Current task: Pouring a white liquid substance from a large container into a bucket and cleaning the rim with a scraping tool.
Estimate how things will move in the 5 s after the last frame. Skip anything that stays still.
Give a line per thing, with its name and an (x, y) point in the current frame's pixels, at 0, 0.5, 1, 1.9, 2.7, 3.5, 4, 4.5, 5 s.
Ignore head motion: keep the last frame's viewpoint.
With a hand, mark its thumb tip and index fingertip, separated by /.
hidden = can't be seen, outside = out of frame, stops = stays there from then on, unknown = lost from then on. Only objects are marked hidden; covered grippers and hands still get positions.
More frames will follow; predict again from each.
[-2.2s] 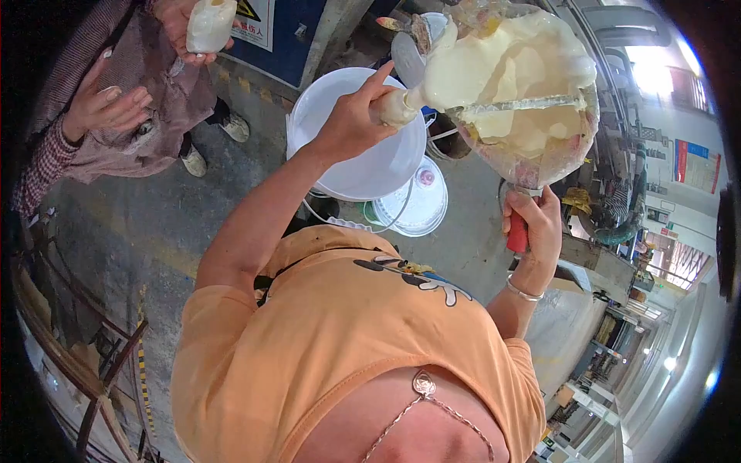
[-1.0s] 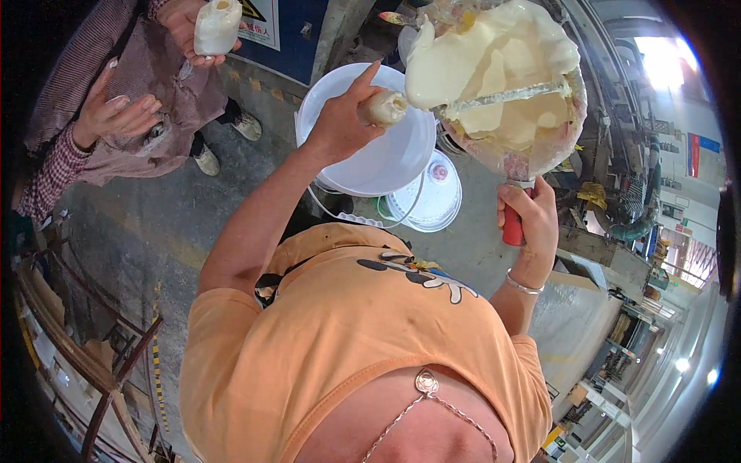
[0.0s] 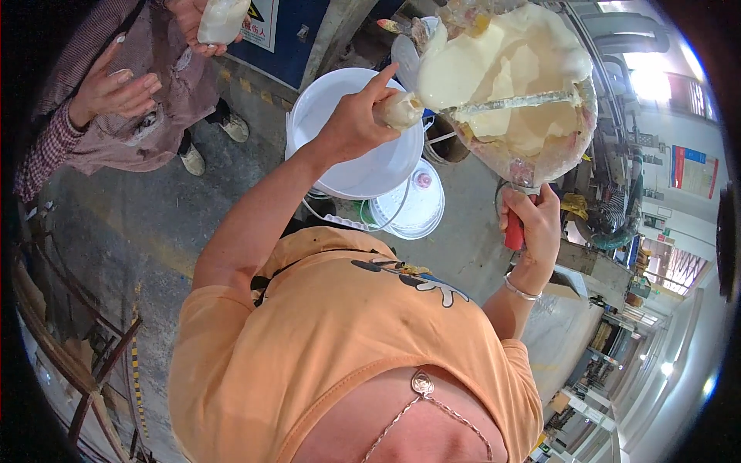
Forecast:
large glue-coated scoop with red handle: (518, 102) (518, 103) (519, 103) (524, 104) (526, 104) (524, 97) (527, 105) (529, 105) (538, 110)
left hand: (402, 134)/(394, 65) (406, 135)/(399, 63) (402, 133)/(399, 66) (406, 132)/(401, 67) (410, 132)/(404, 65) (416, 133)/(408, 64) (414, 134)/(407, 64) (410, 133)/(404, 64) (413, 135)/(411, 66)
right hand: (506, 190)/(512, 184) (508, 189)/(514, 185) (509, 190)/(515, 186) (512, 192)/(518, 187) (514, 191)/(523, 188) (513, 190)/(520, 187) (513, 192)/(521, 189) (515, 195)/(522, 192) (521, 198)/(527, 194)

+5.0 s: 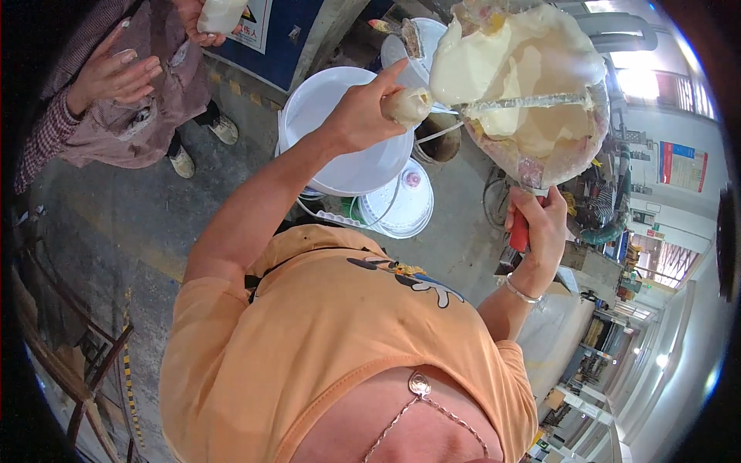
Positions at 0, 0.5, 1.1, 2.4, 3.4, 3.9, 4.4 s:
large glue-coated scoop with red handle: (528, 102) (527, 100) (531, 100) (531, 101) (502, 104) (499, 104) hidden
small glue-smeared plastic bottle: (406, 106) (408, 105) (412, 102) (411, 97) (390, 104) (383, 104) (368, 108)
left hand: (407, 129)/(404, 62) (409, 129)/(406, 62) (414, 126)/(410, 59) (414, 119)/(406, 59) (395, 124)/(388, 64) (385, 125)/(380, 61) (367, 131)/(366, 65)
right hand: (514, 187)/(520, 183) (515, 188)/(520, 185) (519, 186)/(524, 183) (519, 182)/(522, 180) (496, 184)/(495, 180) (494, 184)/(493, 184) unknown

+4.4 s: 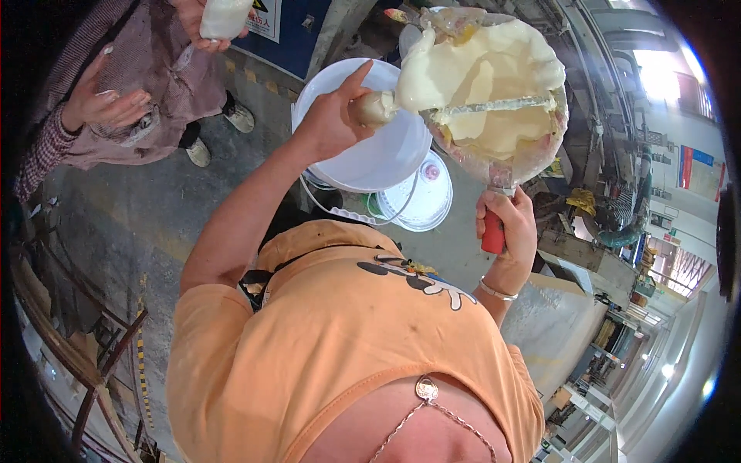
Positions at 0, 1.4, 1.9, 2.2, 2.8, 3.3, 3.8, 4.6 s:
large glue-coated scoop with red handle: hidden (485, 111) (483, 106) (476, 106) (473, 105) (484, 98) (496, 104) (500, 111)
small glue-smeared plastic bottle: (373, 109) (374, 89) (377, 128) (360, 119) (346, 115) (358, 88) (374, 94) (378, 96)
left hand: (372, 133)/(369, 64) (371, 115)/(365, 44) (365, 137)/(385, 82) (352, 115)/(395, 96) (342, 101)/(375, 92) (354, 115)/(350, 39) (371, 118)/(366, 41) (379, 120)/(368, 48)

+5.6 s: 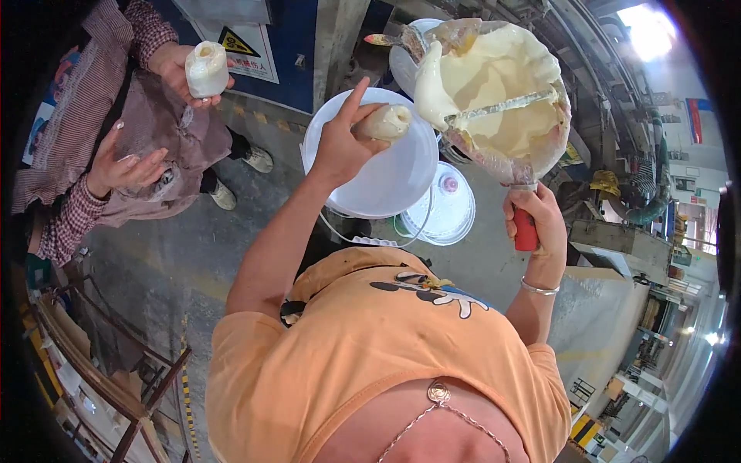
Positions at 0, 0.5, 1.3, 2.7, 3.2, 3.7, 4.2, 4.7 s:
large glue-coated scoop with red handle: (500, 108) (500, 106) (496, 111) (488, 114) (488, 113) (492, 107) (498, 103) (527, 99)
small glue-smeared plastic bottle: (383, 123) (390, 127) hidden (384, 133) (380, 127) (393, 145) (397, 139) (384, 121)
right hand: (516, 191)/(512, 192) (517, 193)/(515, 190) (512, 196)/(513, 191) (508, 195)/(510, 191) (507, 193)/(508, 191) (509, 188)/(511, 187) (512, 185)/(515, 184) (533, 177)/(533, 178)

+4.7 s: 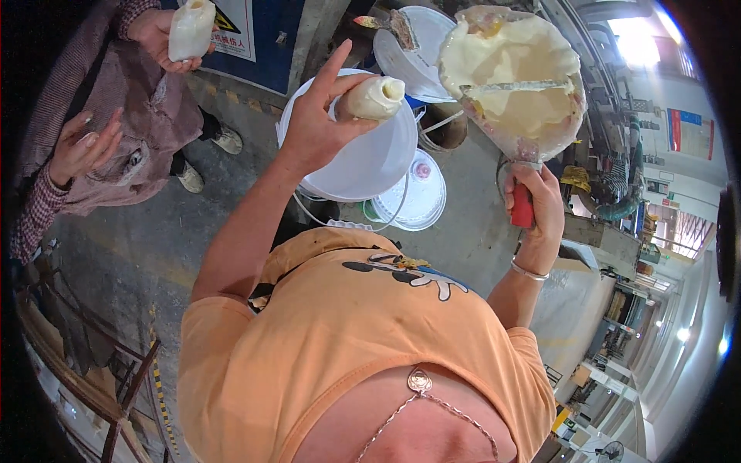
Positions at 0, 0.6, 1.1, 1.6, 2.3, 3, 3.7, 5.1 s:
large glue-coated scoop with red handle: (516, 90) (523, 87) (523, 81) (516, 80) (517, 70) (505, 70) (500, 63) hidden
small glue-smeared plastic bottle: (372, 100) (370, 102) (370, 109) (387, 111) (401, 106) (390, 95) (372, 89) (380, 91)
left hand: (376, 124)/(351, 46) (375, 124)/(349, 50) (378, 134)/(342, 58) (391, 137)/(384, 97) (400, 129)/(391, 92) (392, 125)/(378, 83) (370, 114)/(356, 78) (381, 113)/(373, 76)
right hand: (518, 165)/(516, 167) (525, 169)/(521, 170) (529, 178)/(525, 175) (524, 179)/(523, 174) (516, 169)/(519, 166) (508, 165)/(510, 160) (505, 159)/(509, 152) unknown

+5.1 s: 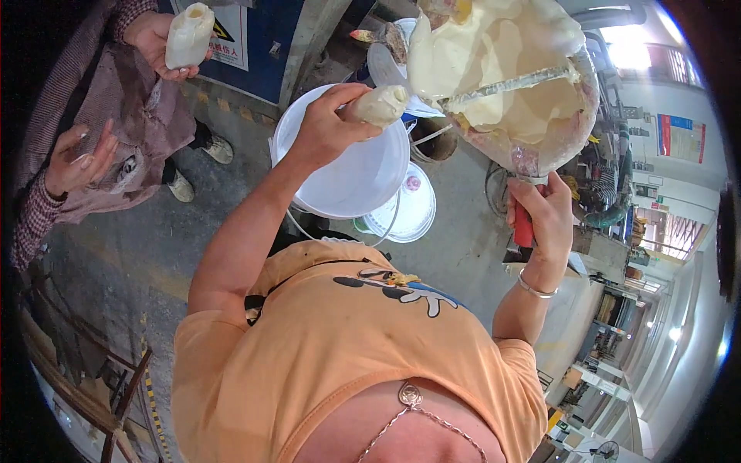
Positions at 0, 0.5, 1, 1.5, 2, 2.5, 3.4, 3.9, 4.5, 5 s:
large glue-coated scoop with red handle: hidden (517, 91) (522, 94) (525, 94) (528, 95) (530, 104) (542, 103) (546, 103) (549, 101) (554, 101)
small glue-smeared plastic bottle: (377, 106) (384, 108) (385, 110) (387, 107) (391, 107) (379, 101) (399, 105) (406, 105) (410, 100) (411, 100)
left hand: (377, 130)/(370, 91) (386, 134)/(382, 93) (387, 135)/(381, 93) (388, 133)/(384, 89) (393, 133)/(388, 91) (381, 126)/(373, 84) (398, 131)/(397, 89) (403, 131)/(400, 89) (408, 128)/(405, 85) (410, 128)/(407, 85)

